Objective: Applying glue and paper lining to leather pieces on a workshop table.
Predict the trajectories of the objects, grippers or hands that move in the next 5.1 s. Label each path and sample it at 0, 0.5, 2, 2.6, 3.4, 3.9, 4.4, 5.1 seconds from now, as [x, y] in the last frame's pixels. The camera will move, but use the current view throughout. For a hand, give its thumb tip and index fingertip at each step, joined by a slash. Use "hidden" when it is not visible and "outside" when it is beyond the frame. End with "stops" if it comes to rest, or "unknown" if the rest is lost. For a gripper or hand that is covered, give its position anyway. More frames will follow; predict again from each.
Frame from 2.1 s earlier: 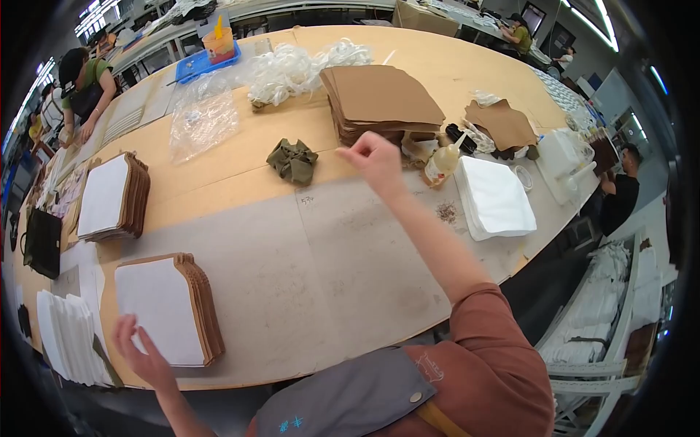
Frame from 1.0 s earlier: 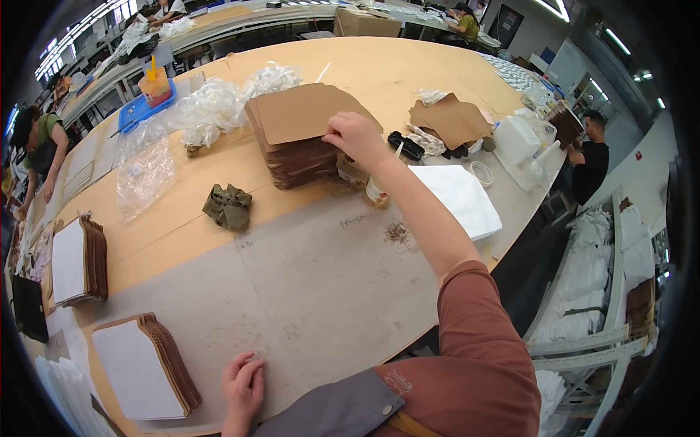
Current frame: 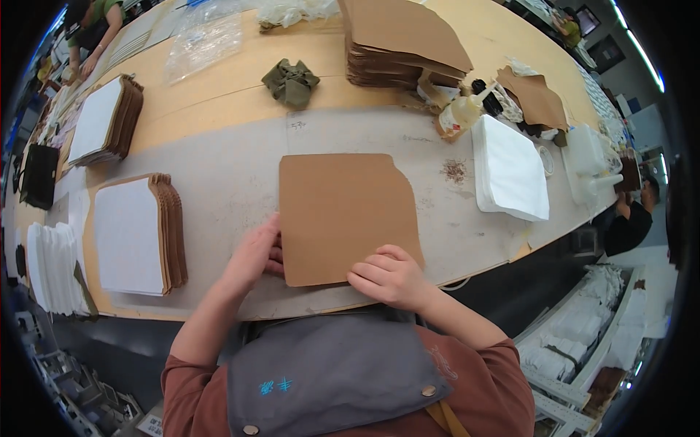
glue squeeze bottle: [460, 114] [459, 117] [445, 154] [444, 159] [436, 164] [433, 164] [411, 160] [342, 145]
left hand: [279, 217]/[297, 235] [303, 226]/[303, 233] [276, 228]/[273, 232] [274, 227]/[277, 206] [274, 226]/[277, 206] [274, 227]/[277, 206] [275, 226]/[279, 206] [281, 225]/[282, 205]
right hand: [363, 280]/[354, 276] [486, 111]/[471, 89] [449, 207]/[456, 158] [463, 197]/[459, 172] [450, 198]/[454, 180] [446, 200]/[452, 180] [428, 195]/[434, 178] [366, 189]/[383, 165]

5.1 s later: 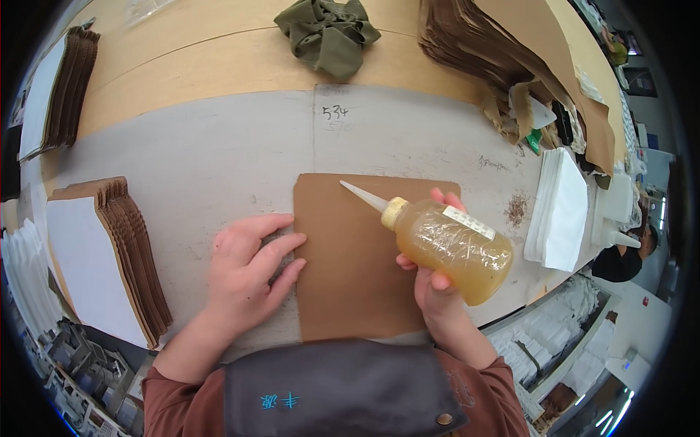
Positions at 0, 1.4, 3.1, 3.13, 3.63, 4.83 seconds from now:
glue squeeze bottle: [448, 246] [426, 209] [391, 329] [396, 327] [557, 222] [515, 249]
left hand: [292, 261]/[295, 239] [269, 243]/[273, 230] [263, 230]/[269, 217] [260, 232]/[266, 219] [218, 322]/[214, 307] [229, 326]/[221, 310]
right hand: [443, 282]/[443, 191] [414, 264]/[409, 146] [399, 384]/[360, 296] [408, 382]/[367, 290] [564, 255]/[547, 175] [518, 278]/[511, 207]

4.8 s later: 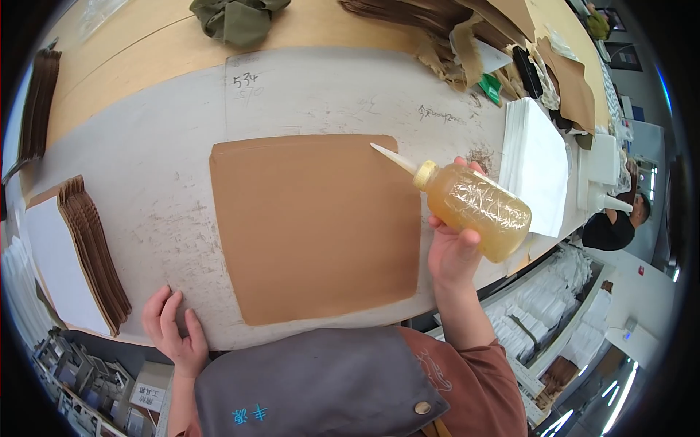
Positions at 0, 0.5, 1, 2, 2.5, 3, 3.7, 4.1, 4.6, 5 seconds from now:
glue squeeze bottle: [476, 208] [432, 198] [496, 163] [501, 197] [494, 193] [509, 208] [507, 210] [505, 230] [499, 265] [493, 293]
left hand: [186, 312]/[175, 295] [193, 315]/[184, 299] [189, 315]/[180, 300] [179, 313]/[173, 297] [177, 312]/[171, 297] [175, 311]/[170, 296] [173, 309]/[167, 294] [171, 308]/[166, 290] [168, 306]/[163, 287] [169, 303]/[164, 285]
right hand: [477, 240]/[470, 163] [428, 234]/[427, 143] [518, 203]/[470, 112] [487, 258]/[489, 144] [475, 257]/[478, 144] [497, 267]/[496, 163] [510, 253]/[492, 160] [507, 274]/[491, 184] [493, 316]/[491, 232] [487, 343]/[485, 264]

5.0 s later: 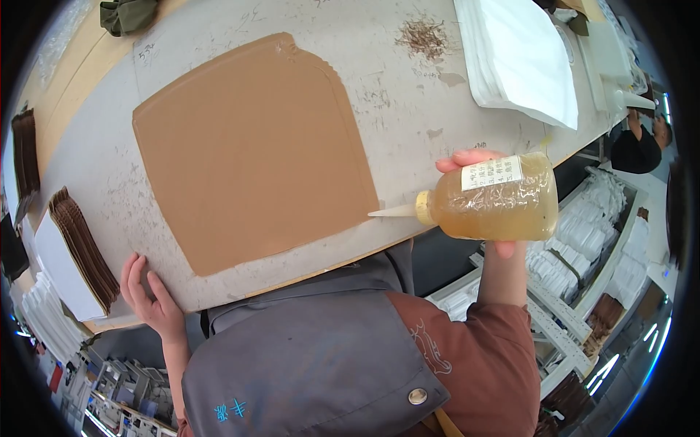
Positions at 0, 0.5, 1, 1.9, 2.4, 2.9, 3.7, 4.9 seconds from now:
glue squeeze bottle: [492, 198] [479, 260] [444, 267] [332, 313] [289, 327] [349, 328] [445, 283] [583, 138]
stack of white lining sheets: [516, 57] [516, 57] [516, 57] [516, 57] [516, 57] [516, 57] [516, 57] [490, 41]
left hand: [148, 275]/[140, 258] [148, 272]/[141, 255] [154, 272]/[147, 257] [167, 272]/[157, 261] [168, 272]/[161, 261] [165, 270]/[160, 259] [150, 273]/[141, 260] [394, 221]/[414, 214]
right hand: [501, 278]/[469, 156] [466, 314]/[479, 206] [430, 314]/[447, 209] [317, 356]/[316, 250] [278, 350]/[263, 267] [320, 352]/[327, 281] [417, 329]/[443, 222] [544, 60]/[555, 56]

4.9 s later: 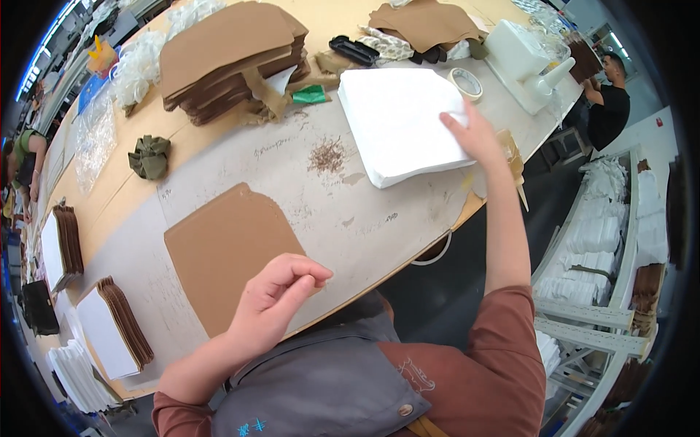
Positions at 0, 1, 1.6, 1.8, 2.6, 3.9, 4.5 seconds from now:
stack of white lining sheets: [405, 122] [372, 139] [374, 133] stops
white lining sheet: hidden [373, 136] [369, 138] [371, 135] [369, 119] [375, 146] [333, 170]
left hand: [306, 281]/[323, 276] [326, 262]/[336, 254] [320, 240]/[332, 231] [329, 197]/[331, 176] [316, 120]/[314, 116] [320, 153]/[329, 141] [282, 139]/[303, 154]
right hand: [446, 113]/[463, 100] [383, 205]/[373, 186] [381, 189]/[381, 183] [384, 188]/[391, 174] [429, 93]/[427, 92] [412, 18]/[409, 6] [364, 196]/[352, 187]

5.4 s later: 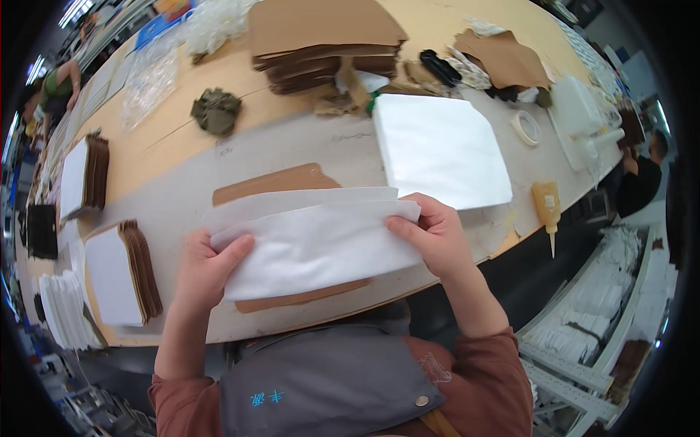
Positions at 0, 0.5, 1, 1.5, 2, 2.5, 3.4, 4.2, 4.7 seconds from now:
white lining sheet: [317, 240] [280, 237] [286, 216] [288, 217] [281, 220] [277, 220] [281, 218] [287, 218] [281, 216]
left hand: [250, 241]/[253, 228] [222, 248]/[212, 224] [229, 225]/[228, 215] [232, 225]/[231, 212] [227, 229]/[227, 216] [223, 229]/[222, 214] [225, 230]/[226, 210] [271, 257]/[261, 204] [295, 221]/[299, 169]
right hand: [390, 222]/[384, 212] [340, 230]/[327, 214] [340, 203]/[333, 192] [343, 205]/[336, 193] [334, 205]/[328, 191] [331, 207]/[324, 194] [333, 206]/[329, 194] [334, 208]/[332, 191] [329, 210]/[319, 194]

